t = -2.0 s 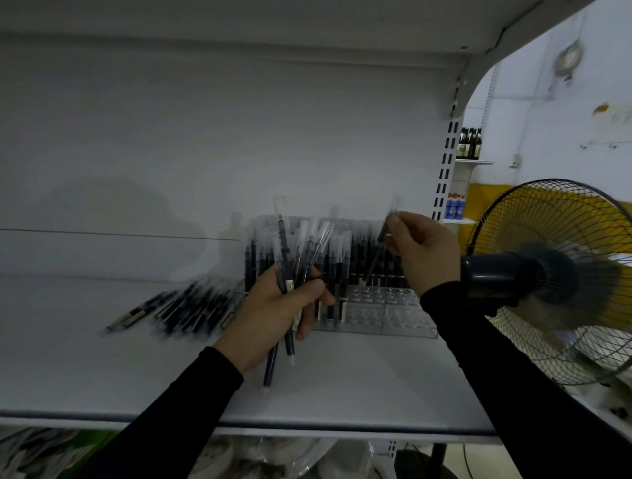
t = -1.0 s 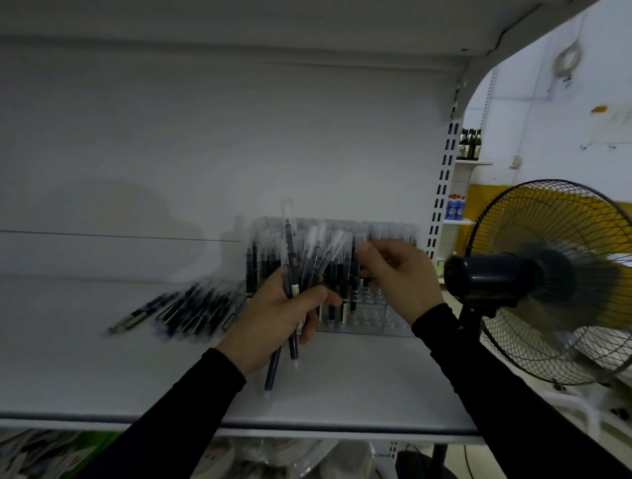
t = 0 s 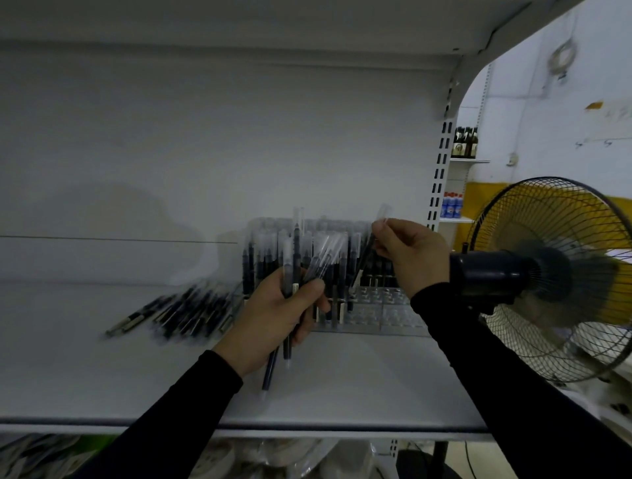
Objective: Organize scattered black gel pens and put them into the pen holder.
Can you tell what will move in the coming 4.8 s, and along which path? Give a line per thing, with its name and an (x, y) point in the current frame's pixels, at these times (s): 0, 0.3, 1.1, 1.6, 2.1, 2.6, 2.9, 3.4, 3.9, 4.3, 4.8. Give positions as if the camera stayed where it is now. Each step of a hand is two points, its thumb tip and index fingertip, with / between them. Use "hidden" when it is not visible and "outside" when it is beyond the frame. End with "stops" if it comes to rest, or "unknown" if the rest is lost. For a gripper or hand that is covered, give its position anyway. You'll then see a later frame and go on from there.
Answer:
small bunch of black gel pens: (296, 282) (296, 282) (309, 285) (306, 282) (304, 282) (307, 283) (321, 286) (324, 281) (324, 283) (324, 284) (321, 293)
black gel pen: (368, 249) (354, 271) hidden hidden hidden hidden hidden hidden hidden hidden hidden
black gel pen: hidden hidden (345, 272) (378, 250) (360, 255) (357, 279) hidden hidden hidden hidden hidden
black gel pen: hidden hidden hidden hidden hidden hidden (347, 275) (398, 241) (368, 260) (365, 276) hidden
left hand: (316, 279)/(317, 293) (317, 282)/(314, 292) (332, 284)/(336, 288) (324, 276)/(322, 283) (322, 273)/(321, 281) (324, 279)/(325, 282) (346, 286)/(348, 279) (344, 277)/(343, 285) (341, 280)/(337, 283) (342, 285)/(336, 287) (348, 285)/(341, 286)
right hand: (376, 222)/(376, 221) (356, 244)/(357, 255) (350, 259)/(347, 271) (394, 222)/(389, 221) (364, 229)/(361, 238) (362, 251)/(364, 268) (356, 257)/(353, 276) (426, 210)/(413, 217) (373, 229)/(370, 234) (374, 243)/(372, 252) (399, 225)/(387, 232)

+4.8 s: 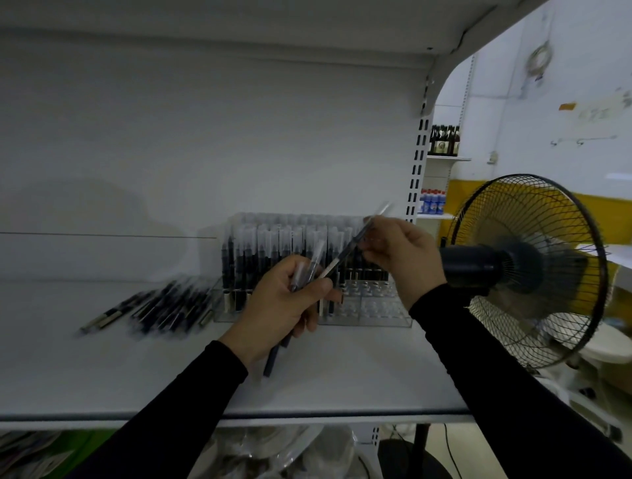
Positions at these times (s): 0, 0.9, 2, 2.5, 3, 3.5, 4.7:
black gel pen: (353, 243) (346, 270) hidden hidden hidden hidden hidden
black gel pen: hidden hidden (371, 235) (355, 253) (352, 272) hidden hidden
black gel pen: hidden hidden (296, 303) (299, 294) (306, 295) (357, 271) (355, 265)
left hand: (325, 278)/(319, 279) (314, 277)/(315, 272) (315, 266)/(325, 269) (310, 270)/(320, 270) (317, 275)/(327, 272) (341, 291)/(347, 286) (340, 369)/(324, 324)
right hand: (375, 219)/(363, 226) (352, 245)/(350, 259) (396, 208)/(386, 211) (363, 224)/(359, 228) (358, 244)/(356, 254) (374, 236)/(369, 243) (361, 233)/(359, 243)

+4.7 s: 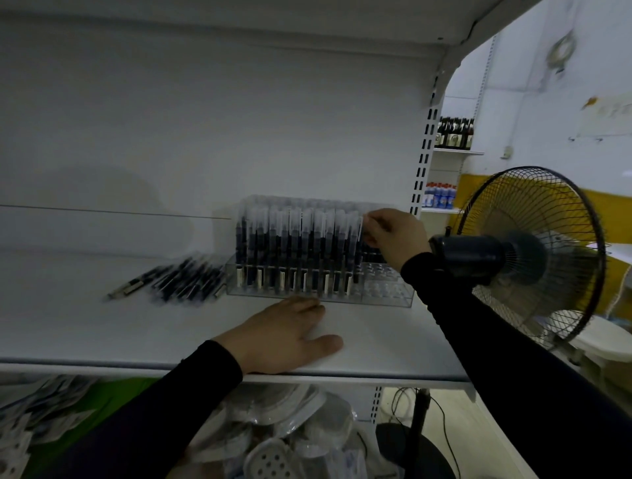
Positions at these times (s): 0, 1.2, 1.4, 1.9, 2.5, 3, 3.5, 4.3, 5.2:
large bunch of black gel pens: (184, 279) (188, 279) (191, 277) (201, 271) (175, 270) (154, 276) (126, 288) (88, 282) (122, 242)
black gel pen: hidden hidden hidden hidden hidden (191, 282) (171, 289) (166, 302) (217, 259)
left hand: (342, 338)/(329, 300) (212, 277)/(175, 252) (226, 288)/(191, 271) (216, 284)/(194, 273) (166, 281)/(166, 261) (148, 294)/(156, 263) (119, 307)/(142, 259) (77, 315)/(77, 292) (150, 256)/(143, 246)
right hand: (366, 216)/(364, 226) (205, 315)/(217, 291) (205, 325)/(220, 299) (202, 329)/(218, 302) (202, 334)/(218, 300) (199, 335)/(216, 300) (152, 290)/(163, 276) (144, 291)/(167, 279) (208, 256)/(210, 242)

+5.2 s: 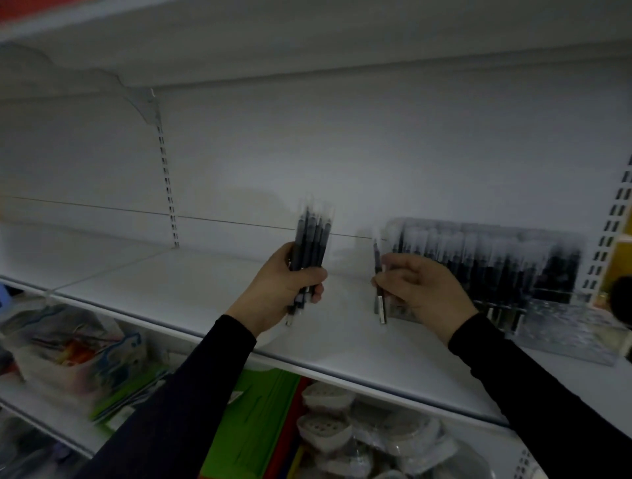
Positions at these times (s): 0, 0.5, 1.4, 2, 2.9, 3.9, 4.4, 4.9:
large bunch of black gel pens: (308, 257) (456, 257) (483, 268) (491, 279) (485, 281) (489, 283) stops
black gel pen: (379, 278) (598, 263) (536, 293) (551, 295) hidden hidden hidden hidden
black gel pen: hidden hidden hidden hidden (597, 258) (542, 296) hidden hidden
black gel pen: hidden hidden hidden hidden hidden hidden (531, 285) (606, 261)
left hand: (323, 270)/(317, 261) (477, 283)/(464, 265) (505, 288)/(499, 279) (515, 303)/(508, 287) (507, 298)/(495, 274) (511, 305)/(507, 283) (519, 315)/(513, 287) (514, 311)/(508, 289)
right hand: (376, 275)/(379, 262) (597, 260)/(598, 261) (543, 276)/(542, 273) (568, 263)/(561, 279) (608, 252)/(600, 245) (549, 287)/(547, 282) (547, 268)/(537, 282) (627, 236)/(621, 227)

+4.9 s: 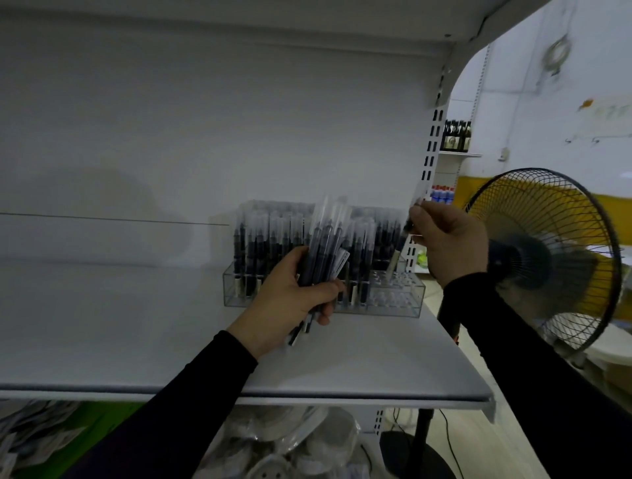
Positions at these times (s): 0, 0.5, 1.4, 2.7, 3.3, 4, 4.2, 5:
black gel pen: (406, 232) (381, 241) hidden hidden hidden hidden hidden hidden
black gel pen: hidden hidden (338, 272) (388, 235) (383, 257) hidden hidden hidden
black gel pen: hidden hidden hidden hidden hidden (353, 262) (389, 236) (384, 255)
left hand: (337, 285)/(333, 265) (337, 278)/(329, 263) (334, 282)/(341, 265) (333, 281)/(334, 277) (336, 278)/(338, 273) (337, 279)/(342, 267) (335, 280)/(337, 275) (331, 277)/(333, 279)
right hand: (417, 209)/(415, 203) (386, 220)/(387, 216) (342, 264)/(342, 288) (399, 198)/(395, 202) (393, 231)/(390, 239) (371, 240)/(363, 252) (427, 206)/(417, 210) (392, 223)/(389, 224)

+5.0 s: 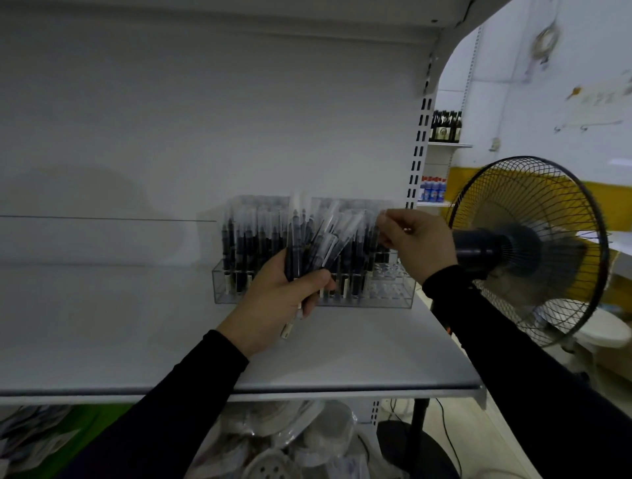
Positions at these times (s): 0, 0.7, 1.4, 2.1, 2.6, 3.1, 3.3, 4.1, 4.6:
black gel pen: hidden (339, 254) (394, 226) (378, 253) hidden hidden hidden hidden hidden
black gel pen: hidden hidden hidden hidden (339, 257) (395, 223) (401, 226) (385, 250) hidden
left hand: (322, 271)/(323, 272) (330, 273)/(330, 268) (323, 270)/(322, 264) (326, 274)/(321, 276) (329, 274)/(326, 269) (325, 271)/(324, 272) (325, 270)/(324, 273) (326, 272)/(325, 276) (330, 273)/(335, 264)
right hand: (382, 215)/(380, 216) (349, 235)/(344, 245) (410, 193)/(403, 197) (387, 223)/(382, 231) (353, 236)/(345, 252) (424, 191)/(409, 198) (420, 193)/(415, 191) (393, 219)/(388, 227) (346, 247)/(343, 253)

